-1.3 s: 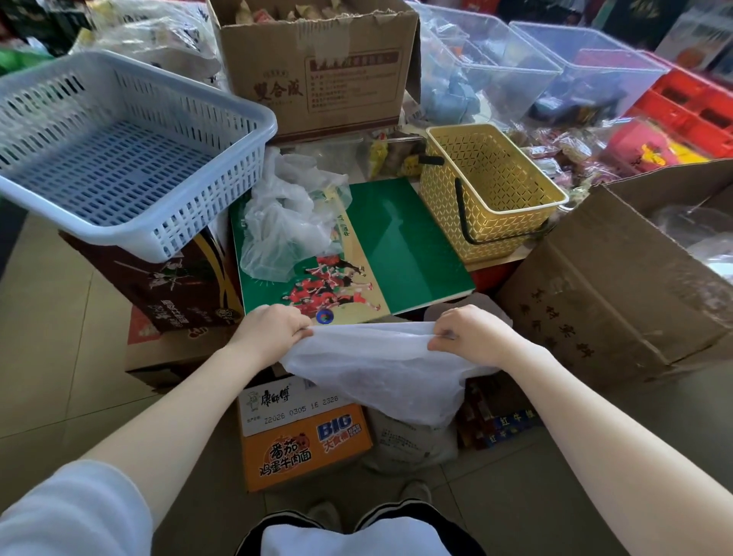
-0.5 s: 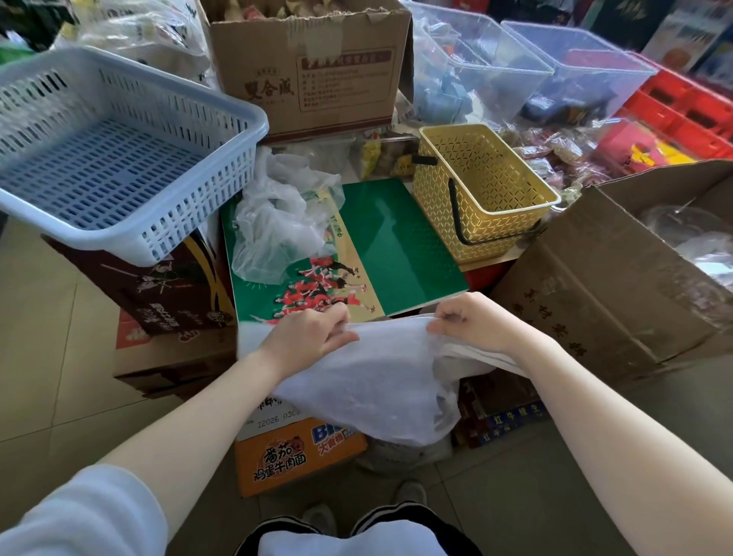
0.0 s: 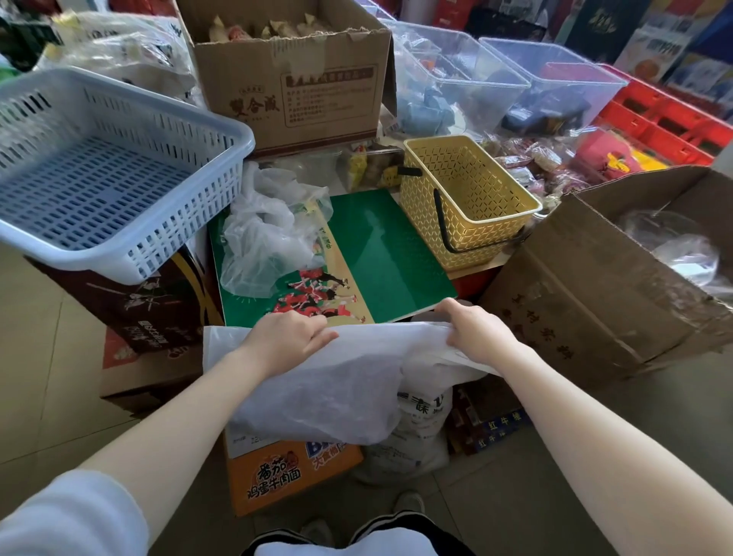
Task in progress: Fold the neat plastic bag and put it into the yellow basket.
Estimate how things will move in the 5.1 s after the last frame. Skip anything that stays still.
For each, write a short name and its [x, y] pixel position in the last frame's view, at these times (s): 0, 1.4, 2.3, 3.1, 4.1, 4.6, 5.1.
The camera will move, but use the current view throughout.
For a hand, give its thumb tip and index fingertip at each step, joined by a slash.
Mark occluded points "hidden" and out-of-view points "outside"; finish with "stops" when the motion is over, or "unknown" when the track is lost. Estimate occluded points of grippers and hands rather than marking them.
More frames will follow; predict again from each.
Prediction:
translucent white plastic bag: [338, 378] [366, 357] [345, 384] [336, 376] [356, 335] [380, 294] [363, 256]
left hand: [335, 333]/[308, 337] [380, 274]/[386, 294] [378, 295]/[378, 293] [364, 291]/[363, 291] [324, 301]/[324, 310] [325, 254]/[310, 257] [313, 228]/[318, 212]
right hand: [452, 333]/[440, 319] [392, 295]/[391, 277] [380, 287]/[377, 282] [388, 287]/[381, 295] [423, 249]/[432, 204] [385, 224]/[375, 220] [361, 308]/[365, 292]

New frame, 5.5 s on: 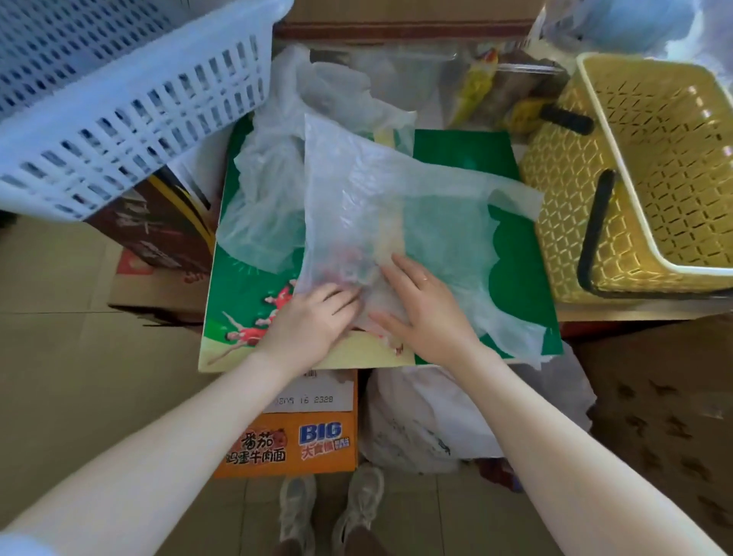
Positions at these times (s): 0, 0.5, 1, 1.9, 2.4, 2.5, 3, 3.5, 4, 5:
translucent white plastic bag: [395, 235] [321, 241] [376, 255] [400, 254] [376, 262] [375, 260] [380, 281] [348, 309] [346, 320] [367, 313]
left hand: [347, 321]/[351, 300] [277, 347]/[290, 305] [338, 331]/[359, 311] [356, 352]/[359, 293] [319, 323]/[288, 270] [305, 308]/[278, 265] [279, 300]/[268, 301] [250, 395]/[274, 363] [242, 302]/[255, 311] [352, 326]/[328, 256]
right hand: [367, 311]/[382, 266] [457, 345]/[436, 323] [539, 377]/[556, 336] [431, 363]/[433, 321] [417, 372]/[424, 327] [445, 371]/[458, 326] [416, 363]/[386, 324] [407, 352]/[412, 351] [401, 296]/[410, 307] [411, 272]/[433, 288]

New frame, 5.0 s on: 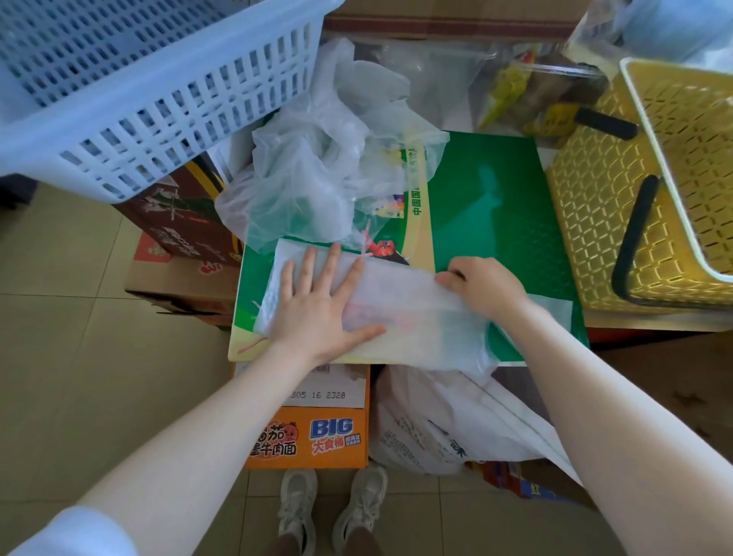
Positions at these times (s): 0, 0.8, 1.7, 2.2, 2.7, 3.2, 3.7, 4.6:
translucent white plastic bag: [395, 310] [399, 309] [405, 310] [398, 313] [388, 310] [408, 313] [385, 311] [512, 354]
left hand: [383, 322]/[359, 251] [440, 342]/[405, 255] [345, 305]/[352, 265] [347, 344]/[340, 251] [463, 337]/[456, 285] [373, 332]/[339, 271] [407, 387]/[434, 343] [477, 369]/[473, 360]
right hand: [440, 271]/[461, 288] [528, 303]/[536, 315] [350, 302]/[369, 268] [439, 321]/[484, 286] [454, 325]/[505, 287] [484, 313]/[510, 300] [463, 320]/[491, 323] [563, 370]/[561, 382]

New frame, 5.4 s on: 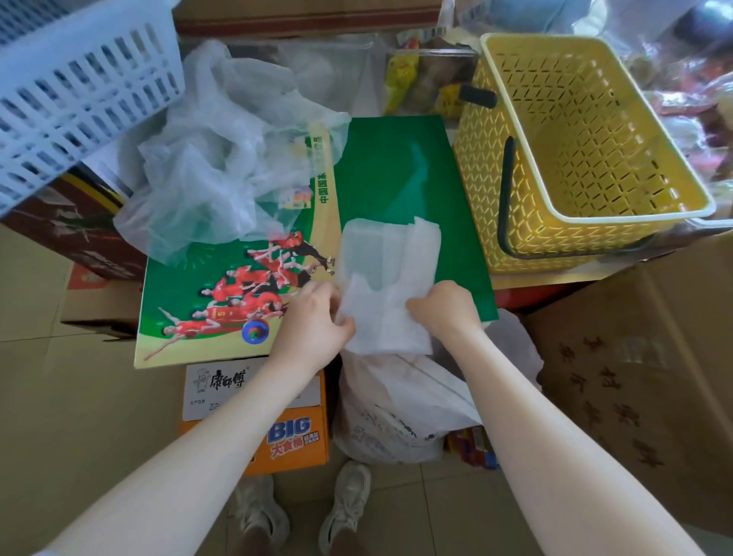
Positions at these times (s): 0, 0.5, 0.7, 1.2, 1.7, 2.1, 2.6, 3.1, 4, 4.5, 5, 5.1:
translucent white plastic bag: [386, 287] [384, 273] [378, 242] [372, 246] [373, 247] [372, 248] stops
left hand: [350, 313]/[340, 311] [350, 216]/[349, 227] [322, 193]/[317, 192] [398, 243]/[407, 211] [390, 276]/[382, 215] [370, 300]/[371, 246] [372, 283]/[349, 234] [381, 305]/[351, 237] [379, 308]/[349, 235] [356, 263]/[345, 224] [350, 239]/[344, 203] [351, 299]/[349, 270]
right hand: [414, 304]/[420, 311] [433, 280]/[430, 265] [431, 265]/[426, 251] [418, 261]/[419, 257] [415, 271]/[418, 254] [392, 220]/[408, 226] [404, 231]/[415, 253] [418, 286]/[432, 277] [373, 237]/[395, 202] [371, 275]/[394, 254] [368, 278]/[393, 255] [367, 272]/[394, 242]

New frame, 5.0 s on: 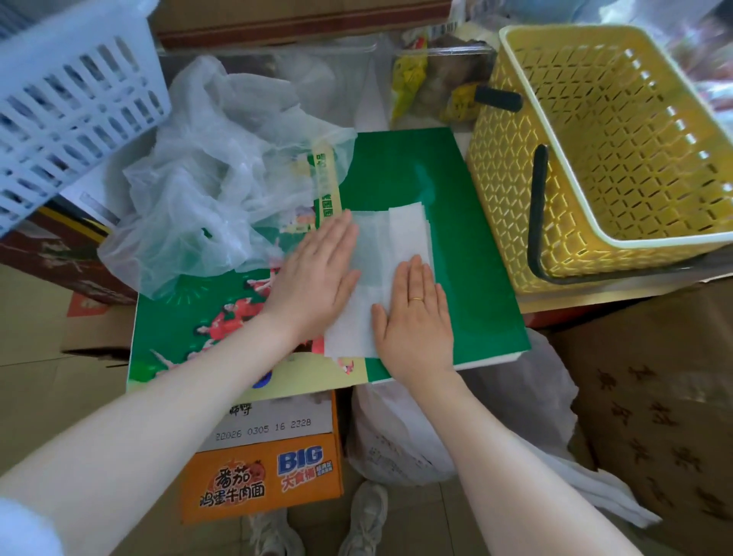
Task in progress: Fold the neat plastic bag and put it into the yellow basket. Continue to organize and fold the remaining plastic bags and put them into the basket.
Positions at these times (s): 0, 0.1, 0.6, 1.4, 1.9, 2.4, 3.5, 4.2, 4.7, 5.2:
translucent white plastic bag: [379, 281] [383, 279] [381, 282] [382, 320] [385, 316] [393, 315] [378, 317] [394, 322] [684, 87] [569, 204]
left hand: [359, 266]/[350, 225] [361, 334]/[358, 298] [355, 364]/[350, 317] [328, 317]/[328, 330] [339, 317]/[322, 292] [378, 332]/[357, 303] [354, 329]/[345, 270] [363, 316]/[355, 262] [534, 179]/[516, 166] [475, 213]/[469, 206]
right hand: [379, 307]/[405, 277] [378, 300]/[407, 264] [420, 357]/[422, 319] [419, 329]/[423, 349] [433, 294]/[439, 314] [440, 290]/[449, 287] [400, 301]/[412, 260] [403, 318]/[423, 308] [700, 88]/[698, 87] [591, 168]/[589, 168]

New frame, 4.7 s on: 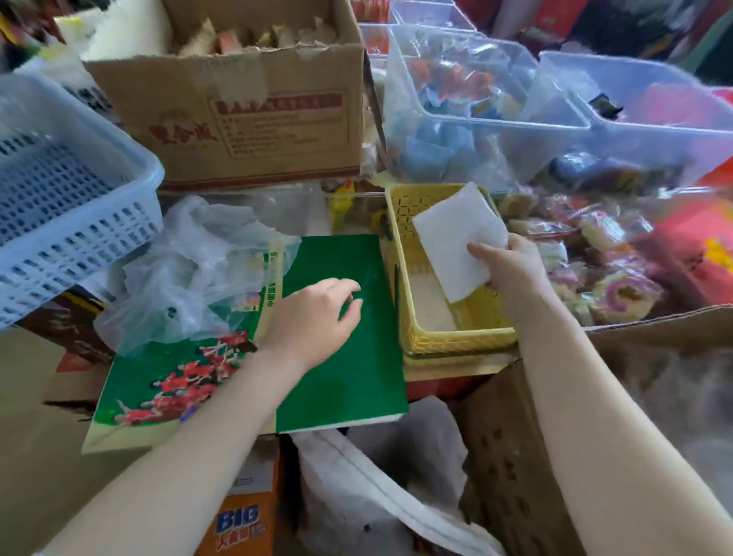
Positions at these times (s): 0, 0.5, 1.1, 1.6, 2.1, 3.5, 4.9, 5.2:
translucent white plastic bag: [460, 241] [433, 301] hidden hidden hidden hidden hidden hidden
translucent white plastic bag: [178, 287] [178, 287] [178, 287] [151, 306] [225, 343] [216, 422] [207, 433] [233, 422]
left hand: [358, 293]/[360, 283] [337, 310]/[342, 304] [185, 339]/[174, 296] [126, 307]/[121, 316] [100, 353]/[127, 275] [143, 378]/[145, 376] [170, 388]/[163, 405] [111, 429]/[178, 385]
right hand: [463, 244]/[472, 240] [439, 278]/[448, 276] [242, 307]/[238, 311] [153, 327]/[183, 282] [200, 295]/[202, 305] [303, 354]/[296, 376] [228, 375]/[234, 333] [274, 331]/[290, 365]

